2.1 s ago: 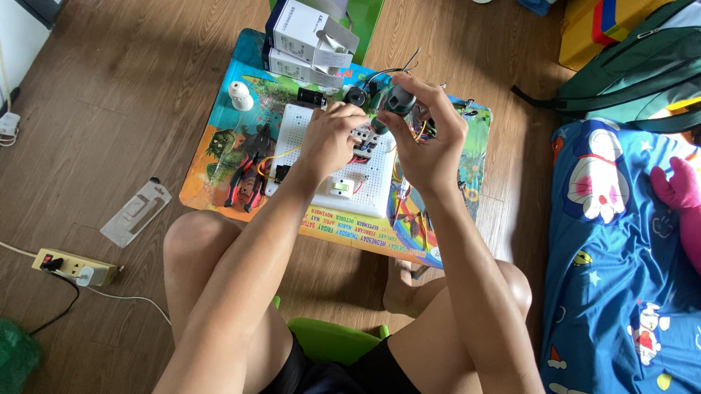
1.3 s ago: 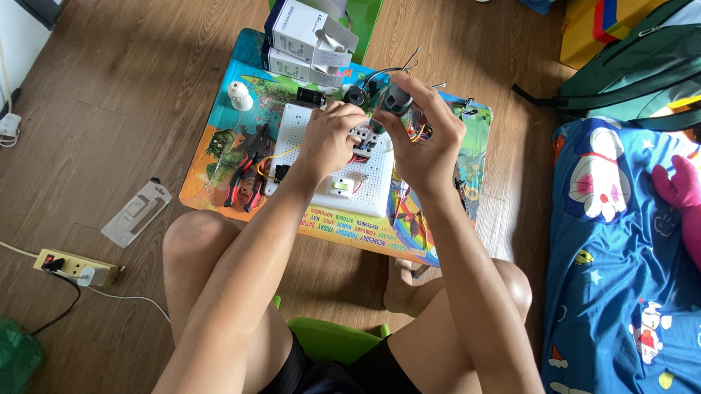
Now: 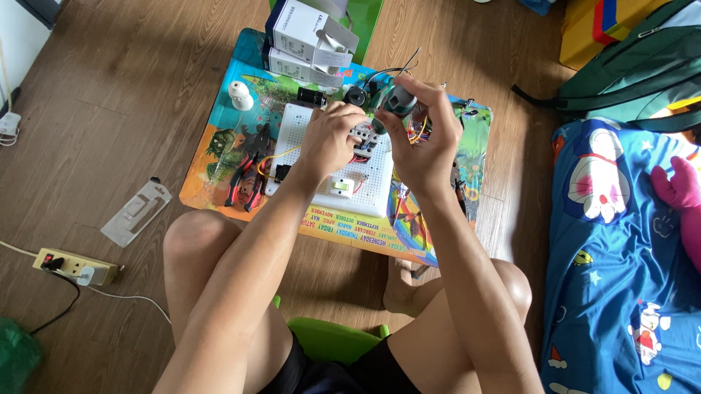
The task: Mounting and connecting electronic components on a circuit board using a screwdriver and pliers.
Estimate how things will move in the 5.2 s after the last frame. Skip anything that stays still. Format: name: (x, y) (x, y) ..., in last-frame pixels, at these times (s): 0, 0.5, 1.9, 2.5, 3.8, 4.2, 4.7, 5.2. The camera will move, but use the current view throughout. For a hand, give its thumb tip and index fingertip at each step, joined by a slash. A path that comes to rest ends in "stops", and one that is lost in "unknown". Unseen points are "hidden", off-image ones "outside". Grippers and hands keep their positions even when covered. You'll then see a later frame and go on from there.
green and gray screwdriver: (391, 108) (393, 109) (388, 109) (388, 108) (396, 104) (368, 104) (366, 80) (345, 90)
left hand: (359, 136)/(365, 122) (359, 137)/(365, 122) (358, 138)/(365, 123) (357, 137)/(365, 122) (303, 108)/(314, 97) (335, 95)/(339, 81) (365, 89)/(386, 40) (354, 82)/(373, 51)
right hand: (380, 108)/(403, 83) (380, 103)/(408, 82) (375, 111)/(400, 79) (374, 109)/(400, 79) (394, 103)/(431, 74) (360, 110)/(383, 78) (372, 95)/(380, 58) (360, 146)/(344, 122)

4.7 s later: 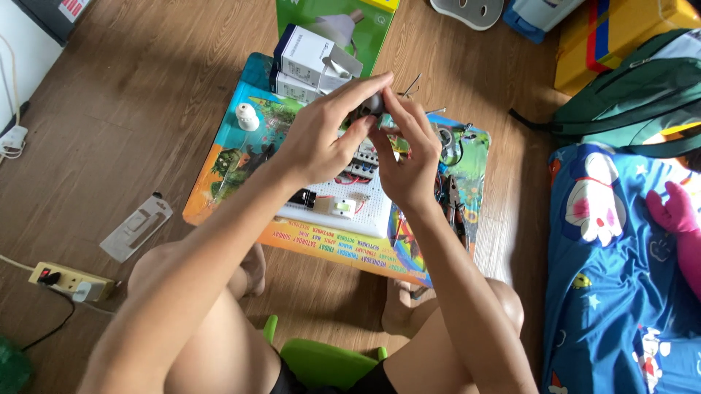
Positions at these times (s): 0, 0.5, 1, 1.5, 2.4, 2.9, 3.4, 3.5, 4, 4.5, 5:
green and gray screwdriver: (370, 111) (350, 120) stops
left hand: (370, 119)/(390, 74) (359, 113)/(378, 85) (367, 123)/(387, 88) (379, 121)/(387, 90) (381, 120)/(386, 90) (359, 123)/(382, 89) (359, 121)/(381, 89) (369, 115)/(378, 90) (382, 120)/(381, 90) (383, 118)/(384, 86) (386, 125)/(381, 88)
right hand: (376, 124)/(385, 91) (361, 169)/(347, 145) (366, 175)/(344, 152) (360, 175)/(356, 162) (359, 175)/(357, 162) (357, 176)/(349, 154) (358, 176)/(350, 156) (358, 176)/(350, 160) (358, 179)/(349, 160) (362, 177)/(343, 152) (358, 177)/(346, 155)

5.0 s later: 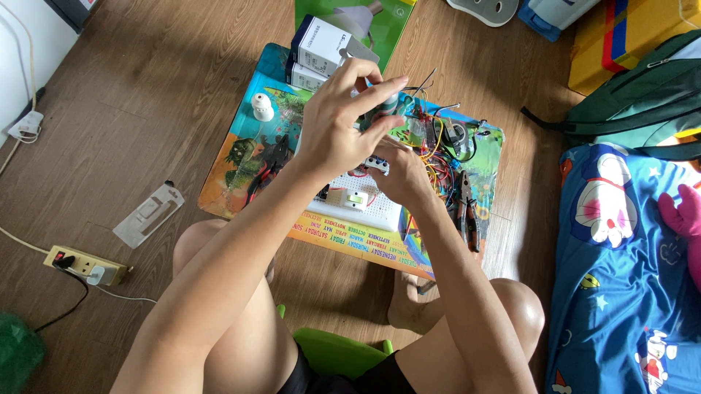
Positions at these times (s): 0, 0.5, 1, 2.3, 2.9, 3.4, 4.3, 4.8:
left hand: (407, 117)/(405, 79) (410, 118)/(409, 77) (405, 109)/(412, 71) (398, 106)/(409, 72) (393, 103)/(406, 72) (392, 103)/(405, 70) (384, 100)/(401, 74) (396, 103)/(404, 72)
right hand: (373, 171)/(361, 147) (374, 171)/(366, 150) (359, 170)/(359, 158) (364, 169)/(363, 161) (367, 163)/(370, 145) (359, 159)/(371, 136) (356, 157)/(362, 134) (360, 158)/(363, 134)

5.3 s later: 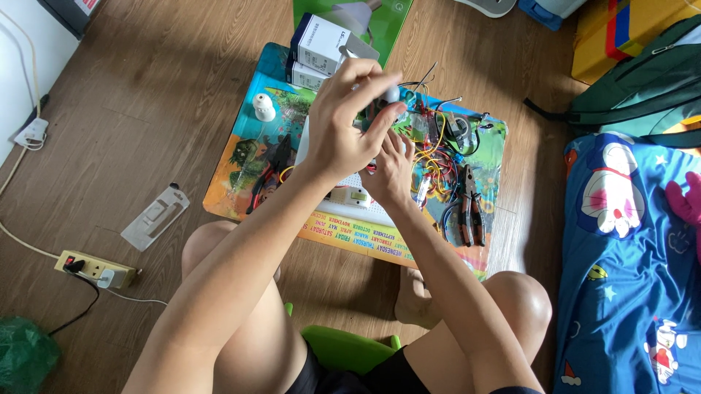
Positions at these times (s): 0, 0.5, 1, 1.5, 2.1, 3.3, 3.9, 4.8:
left hand: (402, 101)/(399, 77) (409, 108)/(401, 85) (378, 100)/(400, 80) (393, 102)/(400, 77) (396, 102)/(402, 84) (391, 97)/(400, 71) (397, 97)/(411, 76) (379, 88)/(391, 74)

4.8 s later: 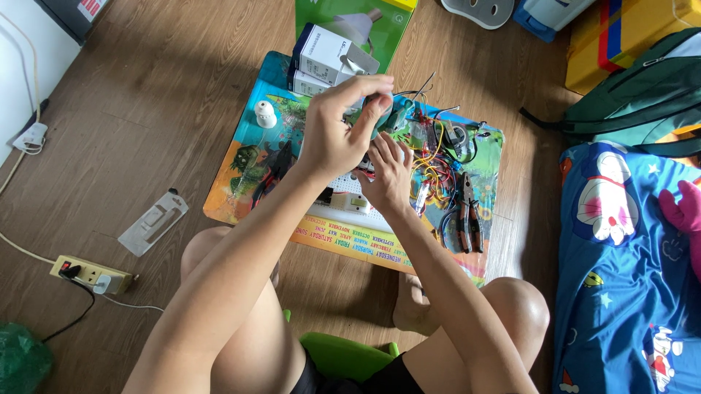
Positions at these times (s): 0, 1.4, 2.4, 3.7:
left hand: (382, 97)/(393, 84) (394, 101)/(398, 78) (413, 123)/(413, 95) (394, 110)/(404, 73)

